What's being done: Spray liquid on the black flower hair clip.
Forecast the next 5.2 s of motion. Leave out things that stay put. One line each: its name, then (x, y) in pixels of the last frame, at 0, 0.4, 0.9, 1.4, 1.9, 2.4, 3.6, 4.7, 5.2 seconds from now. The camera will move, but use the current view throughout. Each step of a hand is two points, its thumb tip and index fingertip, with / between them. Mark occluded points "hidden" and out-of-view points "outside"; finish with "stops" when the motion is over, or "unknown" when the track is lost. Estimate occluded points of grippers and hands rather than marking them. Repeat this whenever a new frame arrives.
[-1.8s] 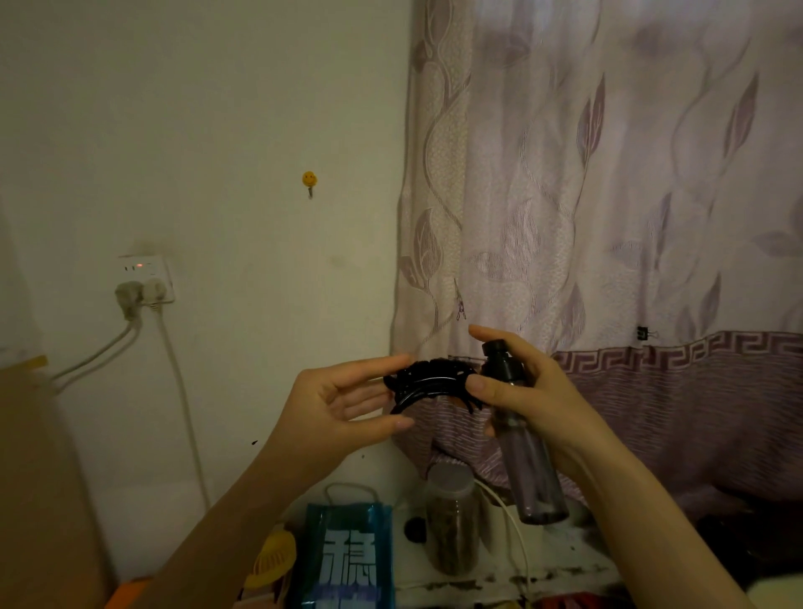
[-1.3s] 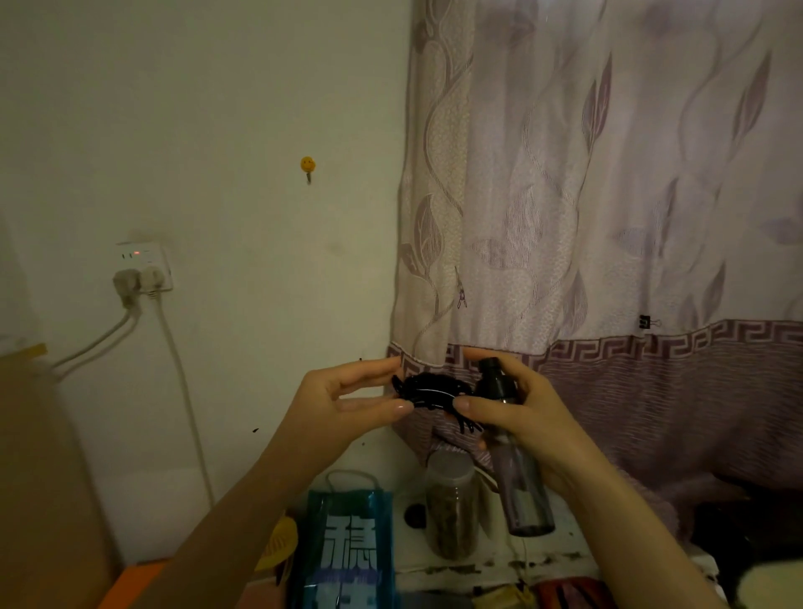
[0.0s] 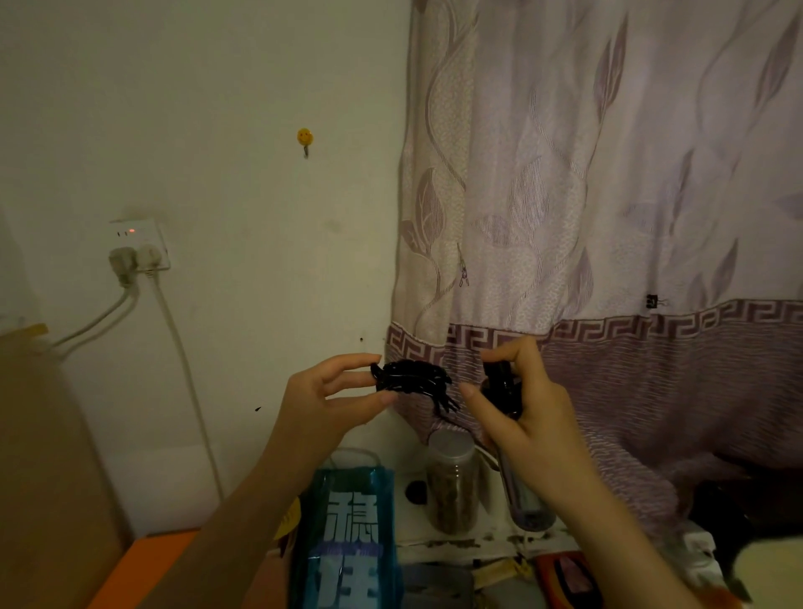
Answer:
clear spray bottle with black pump: (517, 446) (522, 464) (490, 533) outside outside outside outside outside outside
black flower hair clip: (414, 379) (407, 388) (391, 451) (351, 548) outside outside outside outside outside
left hand: (387, 396)/(381, 358) (377, 409)/(372, 368) (360, 483)/(351, 431) (325, 591)/(314, 531) outside outside outside outside outside
right hand: (465, 389)/(483, 373) (473, 403)/(491, 367) (441, 479)/(458, 402) (387, 577)/(394, 497) outside outside outside outside outside

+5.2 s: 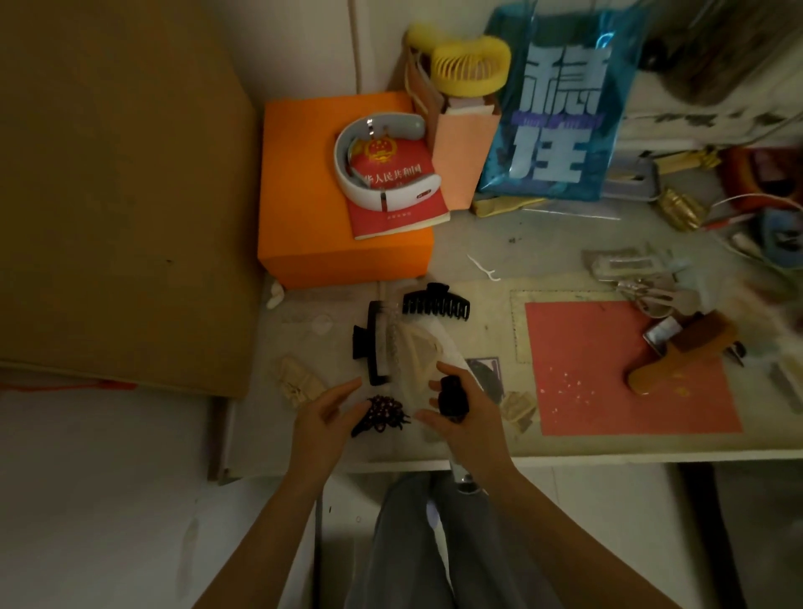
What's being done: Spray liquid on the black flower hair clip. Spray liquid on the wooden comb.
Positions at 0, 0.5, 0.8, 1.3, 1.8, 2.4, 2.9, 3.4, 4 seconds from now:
clear spray bottle with black pump: (459, 429) (601, 405) (729, 395) outside outside outside outside outside outside
wooden comb: (684, 354) (684, 354) (684, 354) (684, 354) (691, 342) (708, 344) (738, 319) outside outside
left hand: (365, 402)/(360, 378) (476, 349)/(474, 331) (589, 337)/(589, 320) (682, 352)/(685, 336) (691, 362)/(670, 341) (679, 372)/(660, 350) (716, 337)/(722, 327) outside outside
right hand: (414, 413)/(437, 367) (562, 360)/(594, 323) (687, 347)/(726, 316) (789, 325)/outside (770, 336)/(776, 311) (774, 348)/outside (801, 323)/outside outside outside

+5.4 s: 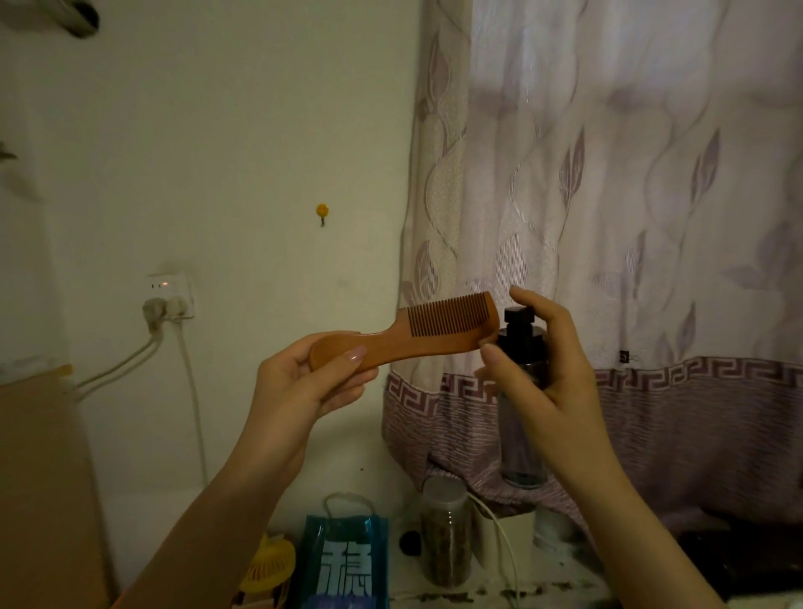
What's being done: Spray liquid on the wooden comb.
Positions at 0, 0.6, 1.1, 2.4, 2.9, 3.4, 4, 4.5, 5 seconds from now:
clear spray bottle with black pump: (522, 399) (520, 393) (518, 398) (558, 402) (531, 417) (502, 445) (493, 434) (490, 437) (521, 420)
wooden comb: (408, 337) (413, 326) (413, 327) (411, 350) (429, 407) (425, 416) (443, 380) (442, 382) (414, 363)
left hand: (358, 352)/(358, 330) (367, 340)/(366, 319) (367, 341)/(366, 319) (362, 348)/(360, 323) (392, 357)/(389, 342) (403, 345)/(403, 326) (424, 381)/(417, 343) (423, 411)/(427, 374) (391, 386)/(395, 351)
right hand: (487, 352)/(507, 292) (473, 346)/(497, 300) (477, 345)/(497, 324) (518, 360)/(555, 289) (481, 386)/(495, 307) (439, 421)/(446, 343) (455, 388)/(481, 338) (456, 389)/(485, 341) (485, 371)/(513, 325)

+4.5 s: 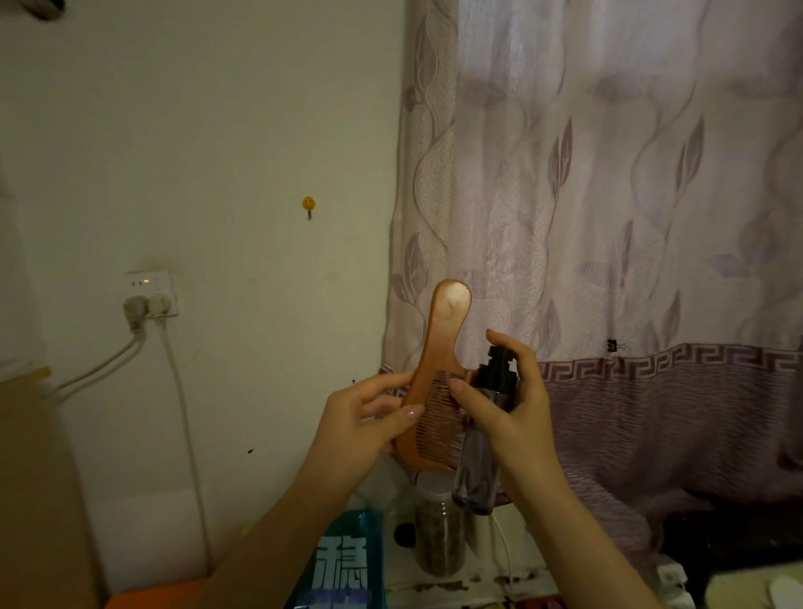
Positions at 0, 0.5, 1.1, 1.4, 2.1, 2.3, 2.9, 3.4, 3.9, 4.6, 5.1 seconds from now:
clear spray bottle with black pump: (486, 431) (516, 413) (517, 392) (519, 395) (511, 436) (495, 471) outside outside outside outside outside
wooden comb: (437, 377) (408, 358) (418, 365) (418, 366) (422, 435) (414, 471) outside outside outside outside outside
left hand: (418, 406)/(421, 369) (384, 383)/(388, 347) (395, 388)/(399, 350) (395, 388)/(398, 350) (392, 458)/(398, 417) (380, 486)/(388, 458) outside outside outside outside outside
right hand: (450, 384)/(479, 334) (479, 365)/(507, 318) (476, 337)/(502, 328) (479, 345)/(504, 324) (474, 395)/(497, 334) (456, 429)/(474, 370) (381, 582)/(396, 517) outside outside outside outside

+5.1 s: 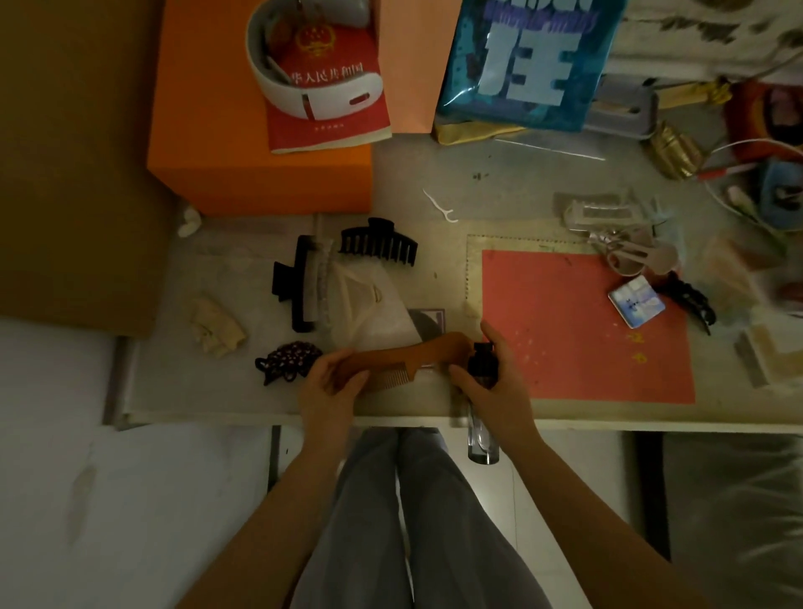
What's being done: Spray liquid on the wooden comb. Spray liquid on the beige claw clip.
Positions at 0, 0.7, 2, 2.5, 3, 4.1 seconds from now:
clear spray bottle with black pump: (483, 402) (462, 404) (575, 379) (779, 318) outside (771, 280)
wooden comb: (401, 360) (386, 357) (392, 356) stops
left hand: (364, 373)/(354, 351) (350, 368)/(331, 340) (446, 305)/(440, 269) unknown
right hand: (452, 368)/(481, 323) (431, 375)/(463, 325) (550, 323)/(609, 269) (750, 263)/outside (780, 263)/outside (737, 247)/(760, 209)

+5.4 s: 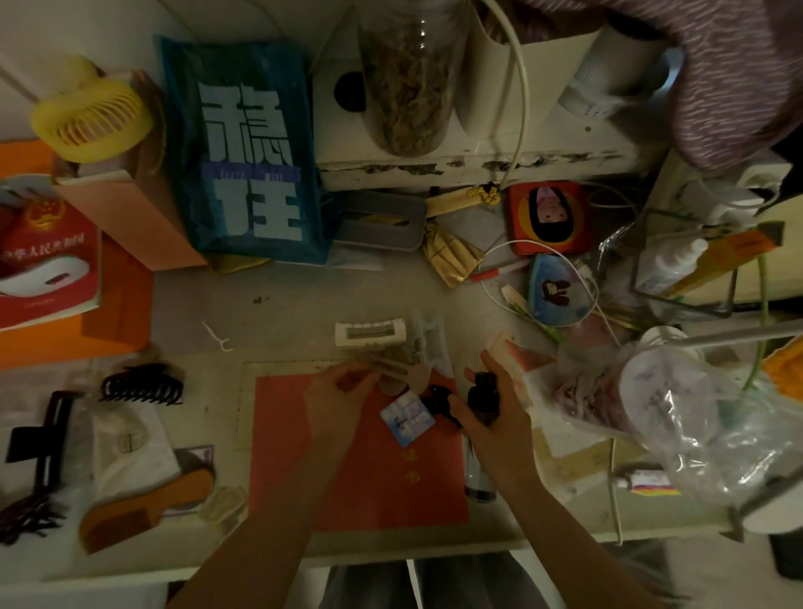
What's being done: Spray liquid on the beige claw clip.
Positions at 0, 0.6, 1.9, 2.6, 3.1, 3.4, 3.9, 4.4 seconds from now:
clear spray bottle with black pump: (482, 434) (477, 451) (450, 465) (552, 378) hidden hidden hidden hidden
beige claw clip: (399, 374) (384, 393) (400, 365) outside hidden hidden hidden hidden
left hand: (374, 373)/(372, 370) (354, 376)/(354, 377) (370, 372)/(383, 359) (191, 116)/outside unknown
right hand: (452, 398)/(481, 354) (443, 417)/(473, 374) (392, 402)/(411, 353) unknown

